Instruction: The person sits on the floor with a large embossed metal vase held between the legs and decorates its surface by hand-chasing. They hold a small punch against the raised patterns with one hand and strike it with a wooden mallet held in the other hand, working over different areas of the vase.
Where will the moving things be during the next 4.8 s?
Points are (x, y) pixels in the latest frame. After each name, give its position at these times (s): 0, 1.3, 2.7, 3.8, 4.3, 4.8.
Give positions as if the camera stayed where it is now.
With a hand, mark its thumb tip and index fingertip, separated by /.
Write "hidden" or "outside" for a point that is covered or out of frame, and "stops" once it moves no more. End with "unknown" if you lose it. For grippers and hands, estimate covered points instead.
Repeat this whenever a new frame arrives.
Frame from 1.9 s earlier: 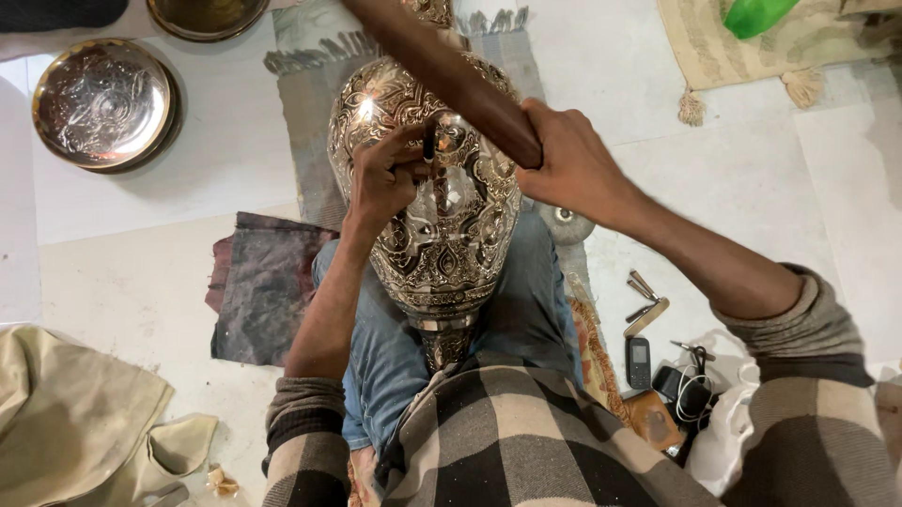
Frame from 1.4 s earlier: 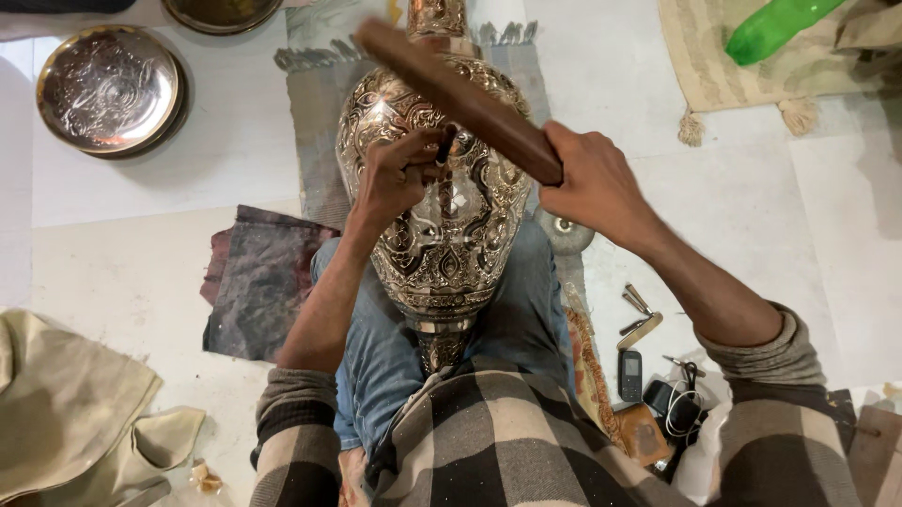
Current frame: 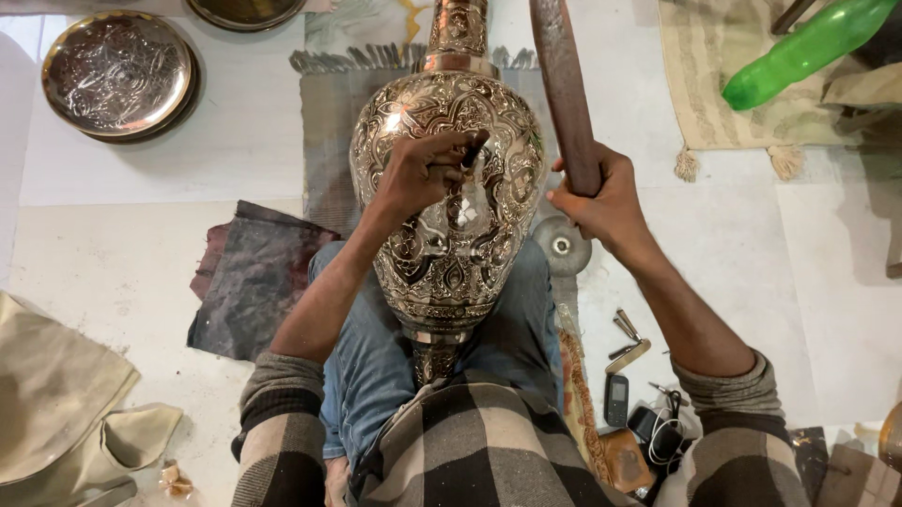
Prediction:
wooden mallet stick: (567, 96) (545, 147) (526, 142) (552, 139) (541, 142) (530, 161)
small dark metal punch: (472, 151) (449, 137) (486, 160) (494, 161) stops
left hand: (459, 166)/(487, 126) (471, 153)/(465, 106) (461, 161)/(506, 138) (473, 173)/(506, 148) stops
right hand: (557, 196)/(561, 173) (529, 241)/(539, 210) (574, 218)/(576, 191) (579, 235)/(579, 210) (574, 229)/(572, 205) (569, 237)/(569, 209)

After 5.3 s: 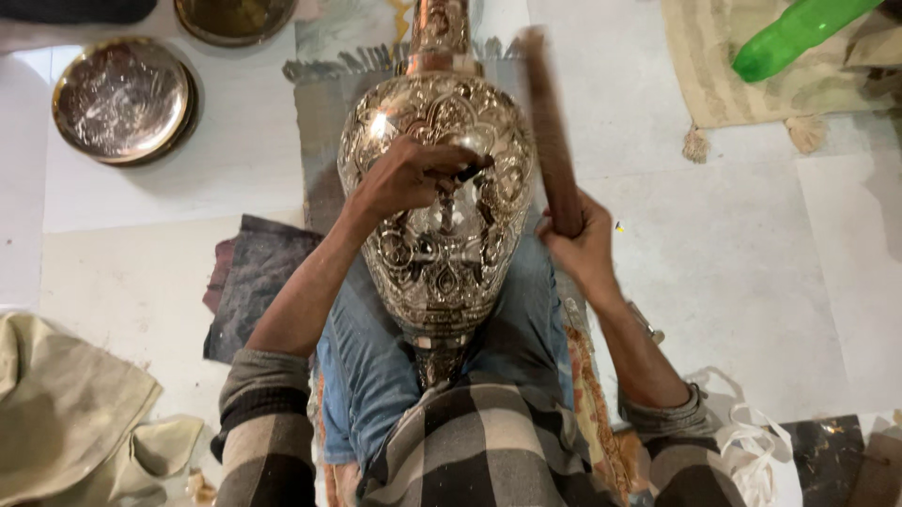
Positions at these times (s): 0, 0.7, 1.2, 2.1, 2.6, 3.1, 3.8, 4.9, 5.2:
wooden mallet stick: (550, 135) (616, 119) (527, 120) (556, 202) (545, 171) (511, 149) (547, 130) (531, 167) (525, 186)
right hand: (547, 229)/(552, 212) (549, 213)/(561, 199) (554, 207)/(560, 187) (516, 266)/(530, 256) (537, 254)/(553, 234) (560, 231)/(563, 207) (551, 235)/(556, 214) (546, 247)/(549, 225) (549, 260)/(552, 237)

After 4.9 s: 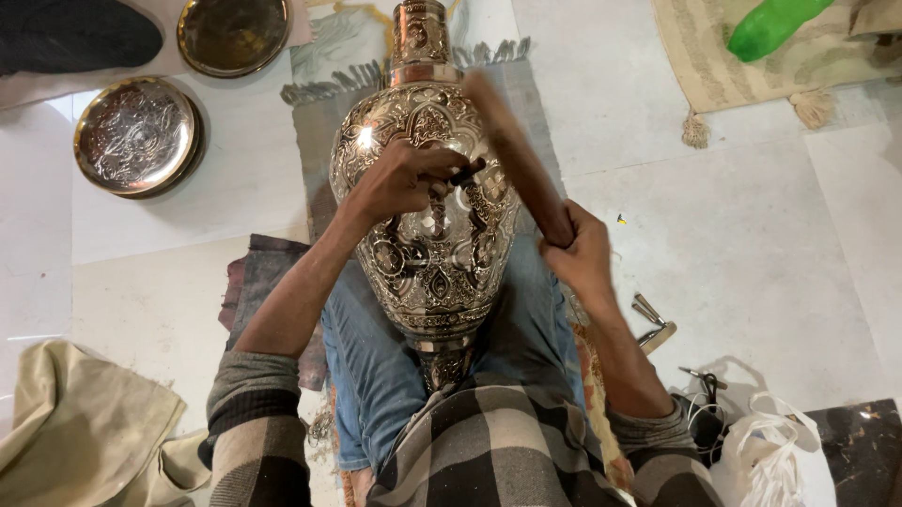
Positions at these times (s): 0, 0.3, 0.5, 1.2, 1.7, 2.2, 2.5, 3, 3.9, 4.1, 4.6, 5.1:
wooden mallet stick: (519, 162) (515, 182) (521, 187) (557, 165) (536, 161) (520, 216) (525, 213) (546, 184) (558, 191) (547, 194) (563, 201) (538, 206)
small dark metal punch: (467, 172) (466, 176) (465, 178) (477, 175) (480, 179) (477, 172) (484, 191) (486, 190) (487, 197) (489, 198) (490, 202) (495, 205)
left hand: (439, 181)/(476, 159) (439, 181)/(476, 162) (444, 178)/(478, 165) (468, 177)/(498, 163) (456, 184)/(492, 166) (456, 191)/(496, 155) (461, 185)/(507, 180) (457, 194)/(507, 178) (466, 194)/(512, 187) (463, 197)/(511, 187) (474, 195)/(515, 190) (486, 202)/(517, 198)
right hand: (540, 241)/(543, 219) (545, 255)/(546, 231) (547, 260)/(551, 240) (545, 247)/(555, 227) (537, 237)/(543, 222) (499, 279)/(509, 261) (515, 277)/(534, 260) (537, 262)/(548, 240) (529, 270)/(540, 252) stops

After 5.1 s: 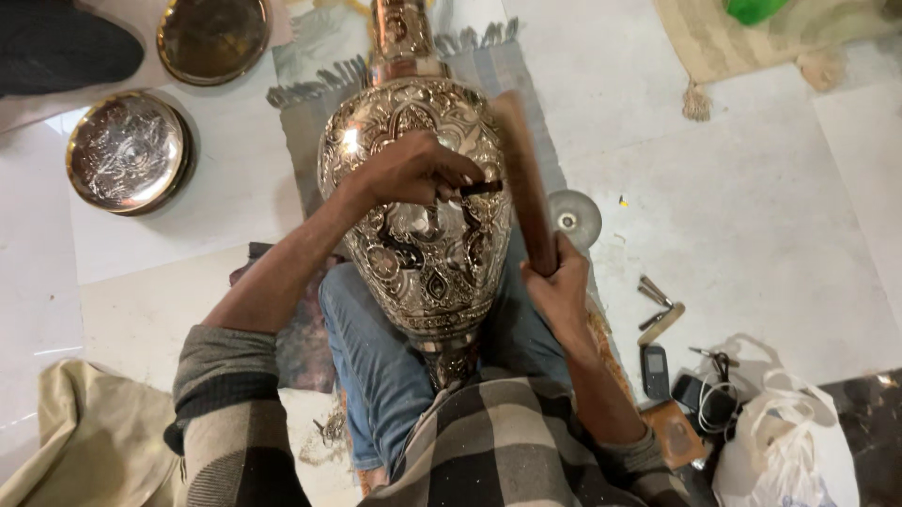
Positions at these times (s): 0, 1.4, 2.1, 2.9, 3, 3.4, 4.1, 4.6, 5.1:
wooden mallet stick: (526, 184) (529, 199) (546, 210) (527, 196) (582, 197) (597, 198) (542, 198) (595, 218) (534, 204)
small dark metal punch: (479, 187) (482, 181) (488, 199) (490, 208) stops
left hand: (469, 185)/(501, 178) (458, 188)/(504, 172) (464, 195)/(515, 189) (470, 207)/(516, 198) (472, 207)/(519, 198) (478, 202)/(516, 204) (472, 207)/(515, 203) (478, 199)/(517, 203) (480, 207)/(519, 205)
right hand: (517, 251)/(530, 232) (509, 269)/(520, 249) (513, 273)/(529, 260) (518, 264)/(530, 244) (519, 261)/(532, 245) (520, 262)/(532, 243) (518, 267)/(528, 248) (521, 261)/(537, 249) (523, 264)/(535, 255)

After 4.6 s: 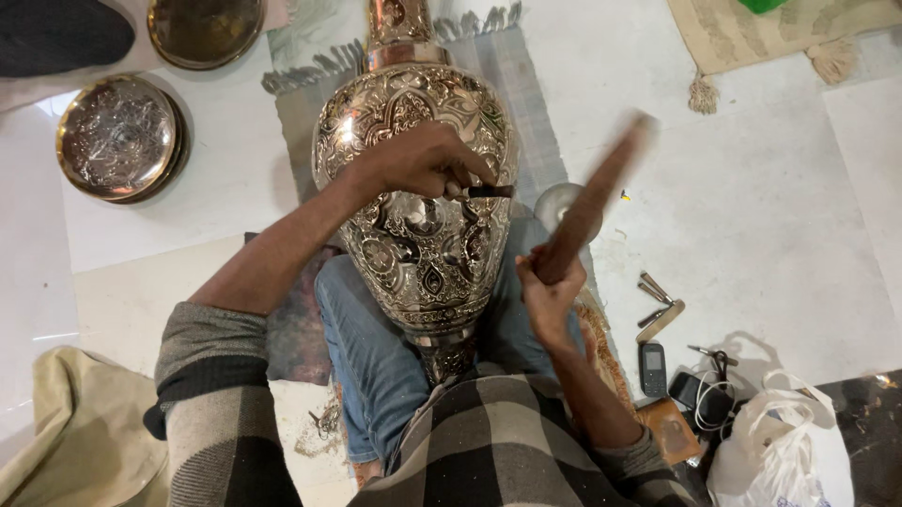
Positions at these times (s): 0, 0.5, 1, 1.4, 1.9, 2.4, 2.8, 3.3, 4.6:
wooden mallet stick: (592, 200) (530, 185) (586, 194) (554, 201) (543, 224) (557, 208) (537, 203) (590, 208) (566, 222)
small dark metal punch: (486, 192) (490, 192) (493, 191) (495, 168) (493, 199) (500, 205) (495, 210) (500, 214) (501, 219)
left hand: (471, 179)/(512, 184) (473, 187)/(513, 185) (461, 189)/(512, 182) (473, 178)/(520, 161) (466, 193)/(514, 188) (472, 194)/(520, 196) (465, 197)/(517, 197) (464, 206)/(517, 205) (478, 209)/(518, 212)
right hand: (515, 245)/(531, 232) (517, 248)/(530, 238) (511, 252)/(524, 244) (511, 261)/(525, 247) (508, 275)/(524, 262) (524, 267)/(540, 259) (518, 267)/(532, 255) (528, 263)/(542, 254) (514, 267)/(532, 260)

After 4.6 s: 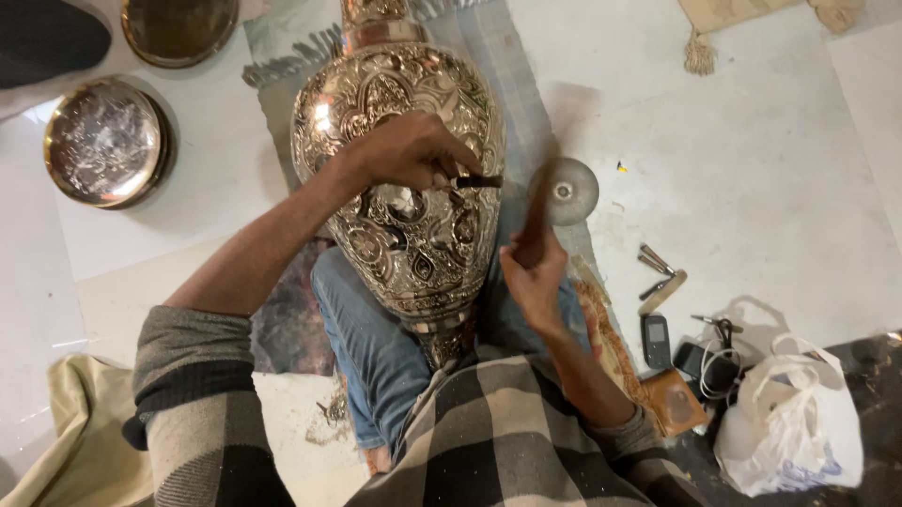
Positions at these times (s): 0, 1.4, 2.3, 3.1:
wooden mallet stick: (545, 180) (543, 206) (501, 228) (343, 182)
small dark metal punch: (476, 182) (460, 127) (305, 233) (366, 219)
left hand: (451, 172)/(494, 173) (458, 143)/(488, 108) (333, 232)/(314, 218) (377, 204)/(356, 188)
right hand: (495, 232)/(513, 224) (495, 266)/(510, 246) (477, 294)/(494, 277) (457, 225)/(443, 194)

